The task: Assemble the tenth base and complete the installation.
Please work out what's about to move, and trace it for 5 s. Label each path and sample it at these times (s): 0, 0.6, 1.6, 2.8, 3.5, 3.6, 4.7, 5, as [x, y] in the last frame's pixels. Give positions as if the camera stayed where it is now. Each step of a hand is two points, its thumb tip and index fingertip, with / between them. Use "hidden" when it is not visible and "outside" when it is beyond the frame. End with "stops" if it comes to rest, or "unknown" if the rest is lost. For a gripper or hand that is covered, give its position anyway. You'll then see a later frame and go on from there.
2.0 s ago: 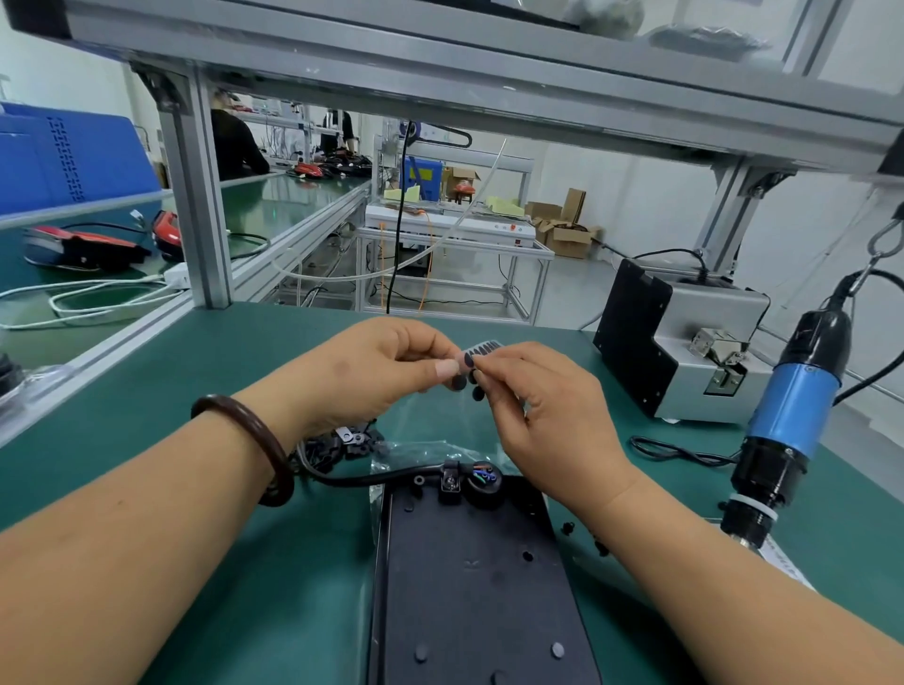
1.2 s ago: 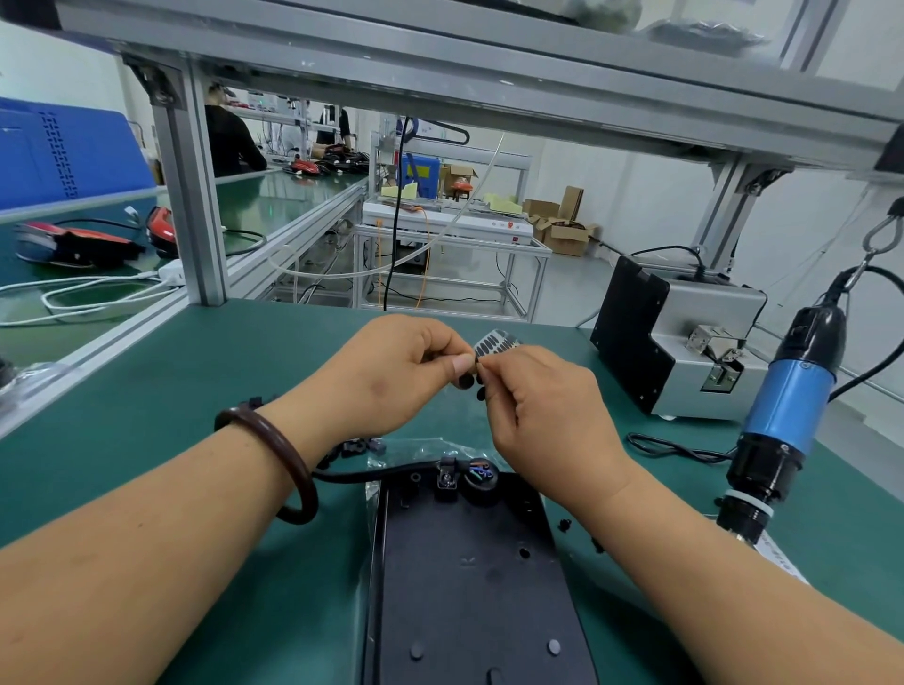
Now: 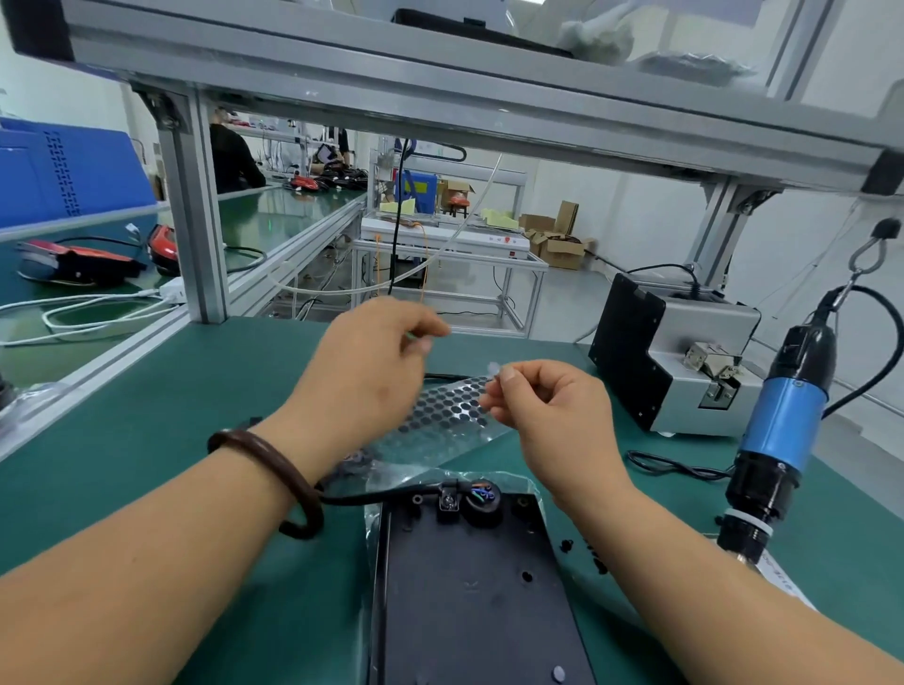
small round black rubber pad: [493, 369] [497, 361] [491, 363] [507, 358] [521, 523] [517, 518] [504, 525] [503, 524]
left hand: [425, 331]/[450, 319] [474, 383]/[508, 356] [457, 388]/[495, 376] [503, 519]/[523, 475] [480, 488]/[505, 449] [476, 490]/[505, 444] [465, 484]/[499, 441] [458, 502]/[496, 439]
right hand: [502, 368]/[489, 388] [503, 366]/[487, 386] [495, 359]/[491, 368] [511, 352]/[511, 368] [524, 524]/[527, 526] [516, 520]/[524, 519] [508, 505]/[516, 528] [504, 506]/[512, 529]

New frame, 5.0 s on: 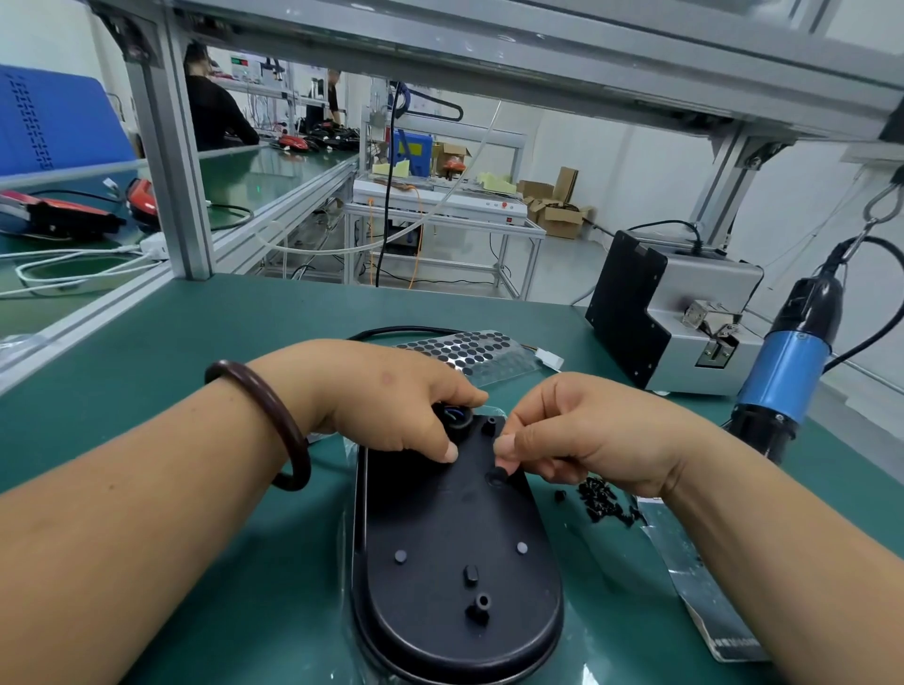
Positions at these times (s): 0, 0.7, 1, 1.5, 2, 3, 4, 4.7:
left hand: [452, 453]/[491, 394] [447, 460]/[491, 388] [449, 465]/[488, 390] [486, 485]/[505, 376] [508, 478]/[506, 378] [516, 475]/[503, 418] [517, 487]/[506, 429] [492, 390]/[482, 332]
right hand: [499, 455]/[506, 477] [501, 458]/[507, 477] [494, 453]/[506, 478] [494, 451]/[502, 483] [495, 451]/[507, 483] [527, 384]/[525, 420] [567, 346]/[570, 365] [559, 351]/[554, 355]

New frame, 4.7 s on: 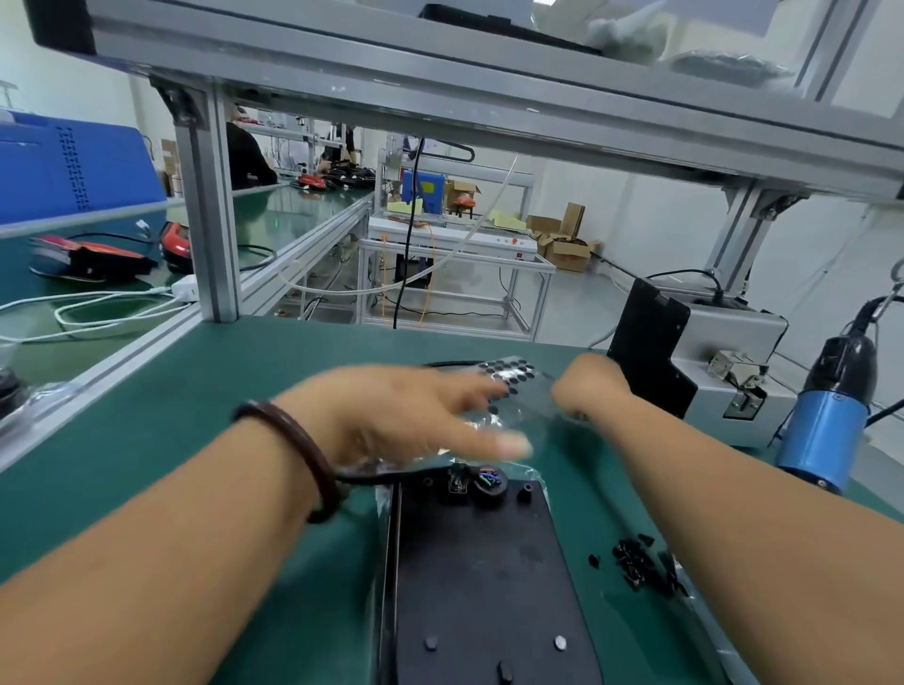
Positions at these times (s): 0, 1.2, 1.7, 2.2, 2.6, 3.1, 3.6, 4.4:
black oval plastic base with cable: [487, 586] [487, 586] [487, 586] [487, 586] [491, 606] [491, 603] [485, 596] [481, 586]
left hand: [529, 455]/[511, 387] [341, 178]/[378, 217] [632, 572]/[653, 536] [534, 473]/[525, 473] [480, 498]/[493, 470] [493, 453]/[525, 421] [424, 441]/[424, 423] [466, 575]/[316, 508]
right hand: [582, 399]/[578, 404] [568, 311]/[569, 290] [533, 410]/[510, 361] [547, 446]/[498, 408] [508, 482]/[477, 427] [507, 483]/[480, 442] [521, 504]/[481, 484] [518, 492]/[463, 491]

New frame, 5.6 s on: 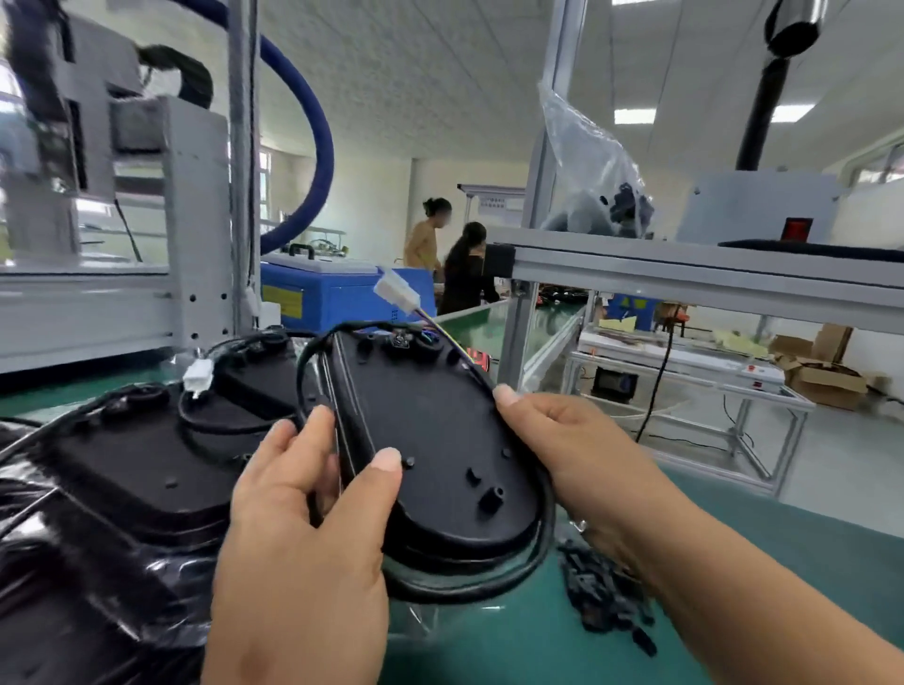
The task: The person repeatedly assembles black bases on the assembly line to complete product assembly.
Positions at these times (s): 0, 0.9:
black oval plastic base with cable: [428, 449] [215, 364]
left hand: [417, 453]/[362, 398] [233, 358]/[133, 330]
right hand: [496, 387]/[494, 448] [297, 290]/[339, 341]

